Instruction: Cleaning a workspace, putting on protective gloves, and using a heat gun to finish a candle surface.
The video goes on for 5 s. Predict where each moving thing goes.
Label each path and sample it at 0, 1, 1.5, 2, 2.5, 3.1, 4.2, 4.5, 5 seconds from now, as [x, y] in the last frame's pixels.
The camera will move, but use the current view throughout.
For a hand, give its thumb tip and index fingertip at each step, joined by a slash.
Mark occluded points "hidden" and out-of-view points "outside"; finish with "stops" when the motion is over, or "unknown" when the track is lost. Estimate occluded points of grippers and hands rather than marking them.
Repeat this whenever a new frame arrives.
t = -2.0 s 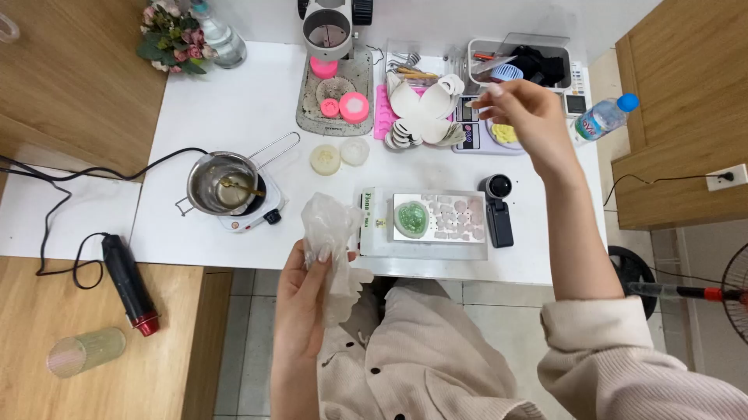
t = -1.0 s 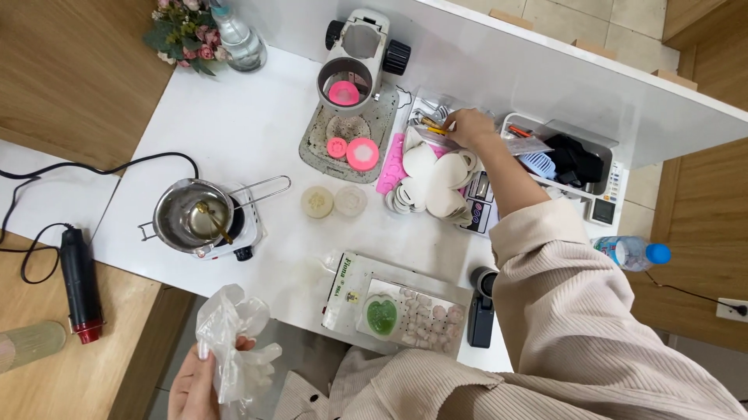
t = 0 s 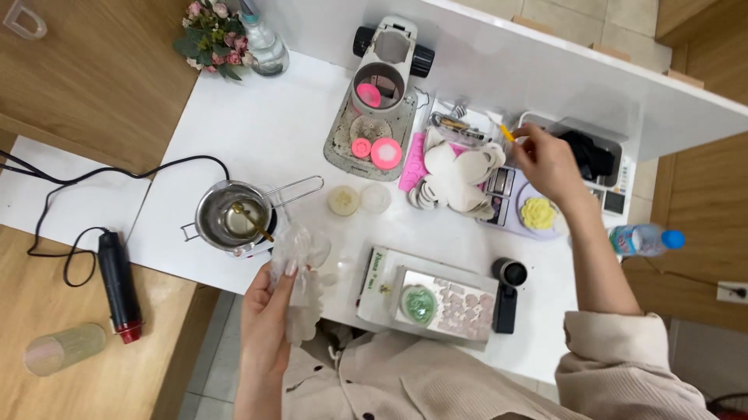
crumpled translucent glove: [300, 274] [207, 237] [199, 227] [218, 217] [209, 204] [210, 197] [197, 197] [197, 196] [207, 204]
yellow sculpting tool with white tips: [507, 133] outside outside outside outside outside [106, 221] [120, 219] [147, 216]
left hand: [290, 272]/[295, 258] [193, 229]/[211, 227] [183, 222]/[199, 214] [203, 216]/[216, 206] [199, 203]/[209, 195] [204, 198]/[212, 193] [199, 202]/[200, 202] [201, 201]/[201, 202] [206, 204]/[208, 206]
right hand: [515, 147]/[519, 132] [214, 297]/[220, 274] [196, 274]/[194, 250] [215, 239]/[206, 214] [225, 233]/[214, 210] [238, 229]/[222, 206] [231, 250]/[225, 229] [234, 246]/[229, 225] [250, 245]/[248, 223]

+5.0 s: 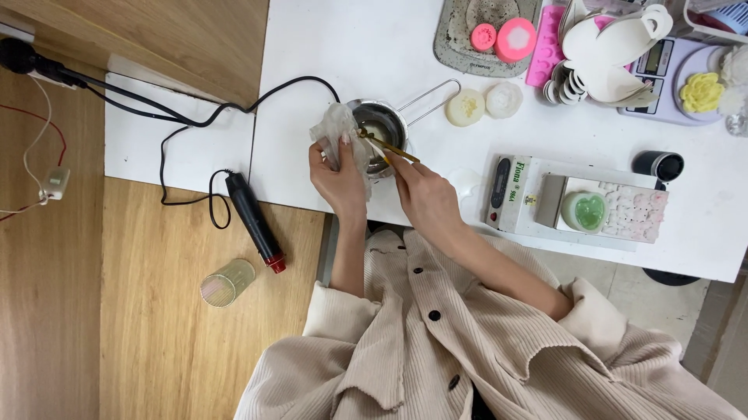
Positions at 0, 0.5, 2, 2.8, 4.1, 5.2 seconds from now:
crumpled translucent glove: [341, 135] [348, 146] [351, 146] [353, 160] [354, 165] [322, 208]
yellow sculpting tool with white tips: [386, 161] [378, 167] [383, 155] [380, 149] [386, 150] [400, 177]
left hand: [343, 136]/[340, 137] [346, 145]/[341, 140] [354, 148]/[350, 141] [345, 156]/[355, 148] [333, 150]/[349, 159] [287, 212]/[310, 186]
right hand: [398, 176]/[394, 152] [388, 181]/[379, 160] [395, 165]/[385, 146] [386, 162]/[379, 140] [397, 165]/[388, 143] [407, 186]/[414, 189]

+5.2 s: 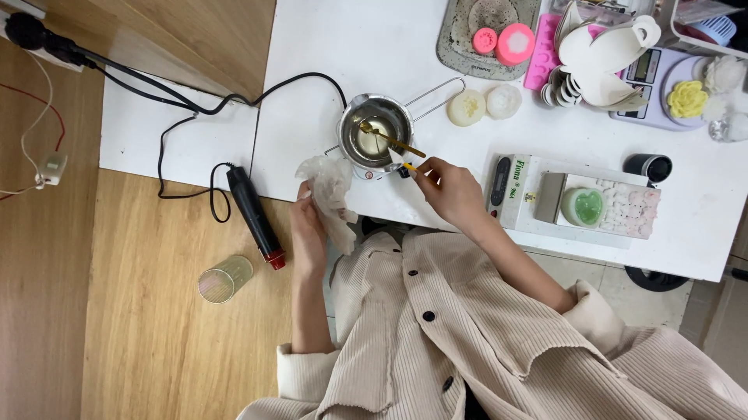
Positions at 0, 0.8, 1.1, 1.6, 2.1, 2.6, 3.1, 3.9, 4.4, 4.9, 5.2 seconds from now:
crumpled translucent glove: [332, 196] [352, 236] [365, 282] [422, 250] [397, 223] hidden hidden hidden hidden hidden hidden
yellow sculpting tool with white tips: [409, 168] [477, 223] [460, 281] [470, 316] [513, 317] [521, 321] [523, 321] [505, 300] [475, 245] [413, 172] [391, 165]
clear plastic trash bag: hidden hidden hidden hidden [410, 227] [398, 227] [388, 227] [397, 229] stops
left hand: [299, 197]/[320, 174] [345, 253]/[352, 243] [370, 311]/[357, 281] [412, 256]/[420, 249] [404, 222]/[399, 216] [366, 230]/[365, 234] [363, 232]/[359, 234] [386, 277]/[383, 281] [378, 261]/[377, 258] [343, 173]/[318, 147] [354, 144]/[350, 162]
right hand: [416, 176]/[421, 180] [478, 248]/[476, 232] [469, 307]/[462, 293] [466, 322]/[467, 312] [502, 310]/[505, 303] [509, 309]/[512, 304] [513, 310]/[514, 304] [499, 302]/[505, 292] [474, 269]/[476, 257] [410, 194]/[412, 190] [390, 186]/[393, 183]

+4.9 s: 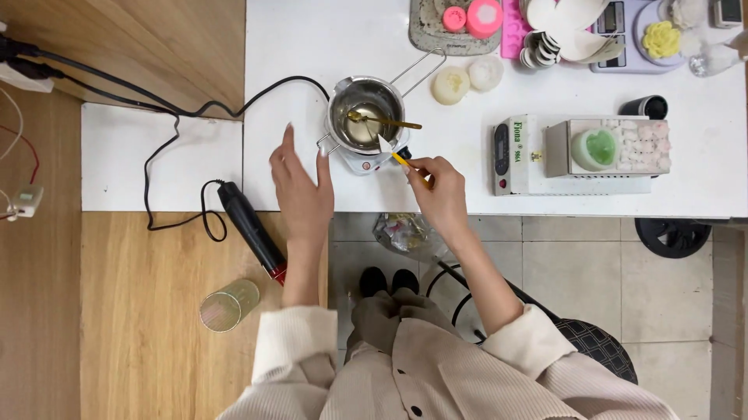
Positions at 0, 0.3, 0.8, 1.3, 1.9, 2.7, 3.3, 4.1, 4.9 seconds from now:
yellow sculpting tool with white tips: [403, 162] [379, 159] [389, 170] [403, 170] [392, 178] [316, 193] [310, 205] stops
clear plastic trash bag: [407, 233] [407, 233] [407, 233] [407, 233] [407, 233] [407, 233] [407, 233] [407, 233] [424, 226]
left hand: [324, 153]/[289, 127] [332, 129]/[332, 154] [331, 126]/[338, 155] [322, 126]/[339, 146] [318, 127]/[335, 141] [297, 168]/[294, 169] [389, 258]/[386, 258] [398, 237]/[376, 220] [389, 260]/[376, 241]
right hand: [406, 169]/[408, 166] [382, 164]/[385, 162] [392, 174]/[394, 173] [402, 176]/[398, 159] [396, 191]/[395, 171] [330, 196]/[332, 189] [443, 274]/[445, 271] [437, 250]/[443, 252] [391, 252]/[394, 235]

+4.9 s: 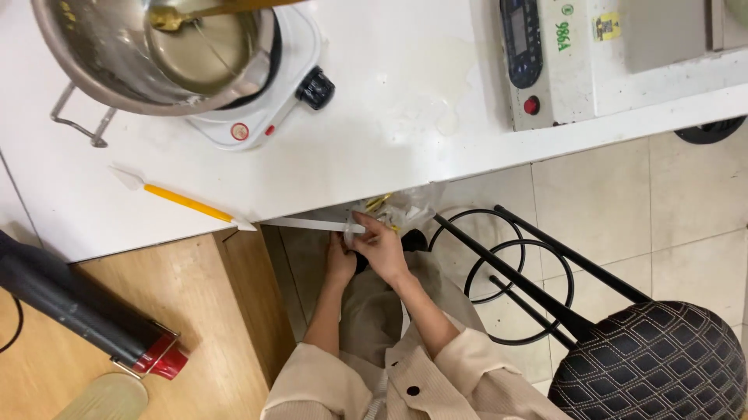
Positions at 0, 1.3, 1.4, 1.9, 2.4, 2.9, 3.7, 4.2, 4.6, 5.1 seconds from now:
clear plastic trash bag: [392, 212] [368, 206] [364, 202] outside stops
left hand: [359, 245]/[335, 220] [364, 222]/[335, 194] [363, 231]/[334, 207] [307, 398]/[327, 388] unknown
right hand: [355, 242]/[355, 214] [404, 203]/[410, 191] [417, 217]/[420, 205] [297, 400]/[278, 380] unknown

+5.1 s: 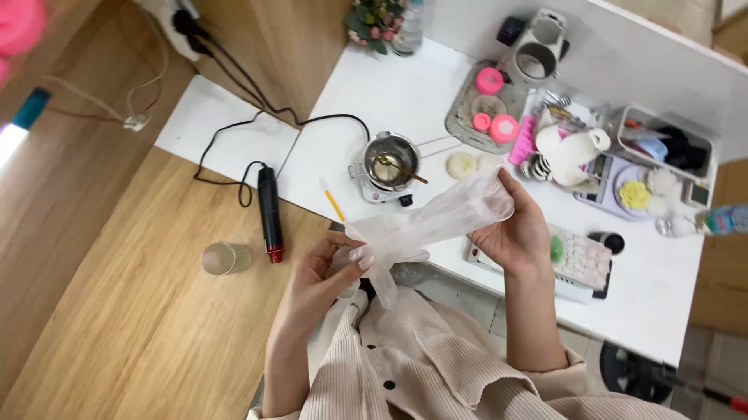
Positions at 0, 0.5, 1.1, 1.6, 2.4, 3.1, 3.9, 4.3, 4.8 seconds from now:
white disposable glove: [450, 216] [625, 254] [686, 286] outside outside [656, 304] [670, 301] [671, 287] [665, 276]
white disposable glove: [383, 251] [457, 195] [497, 180] [615, 241] [702, 250] stops
left hand: [362, 264]/[358, 247] [445, 231]/[449, 159] [462, 195]/[490, 135] [625, 271]/[624, 203] [620, 309]/[621, 273] [647, 293]/[667, 286] [646, 339]/[666, 292] [726, 365]/[738, 351] [710, 351]/[729, 348]
right hand: [507, 173]/[474, 167] [698, 250]/[663, 210] outside outside outside [719, 349]/[718, 321] [741, 409]/outside [715, 367]/[693, 339] [690, 336]/[698, 322]

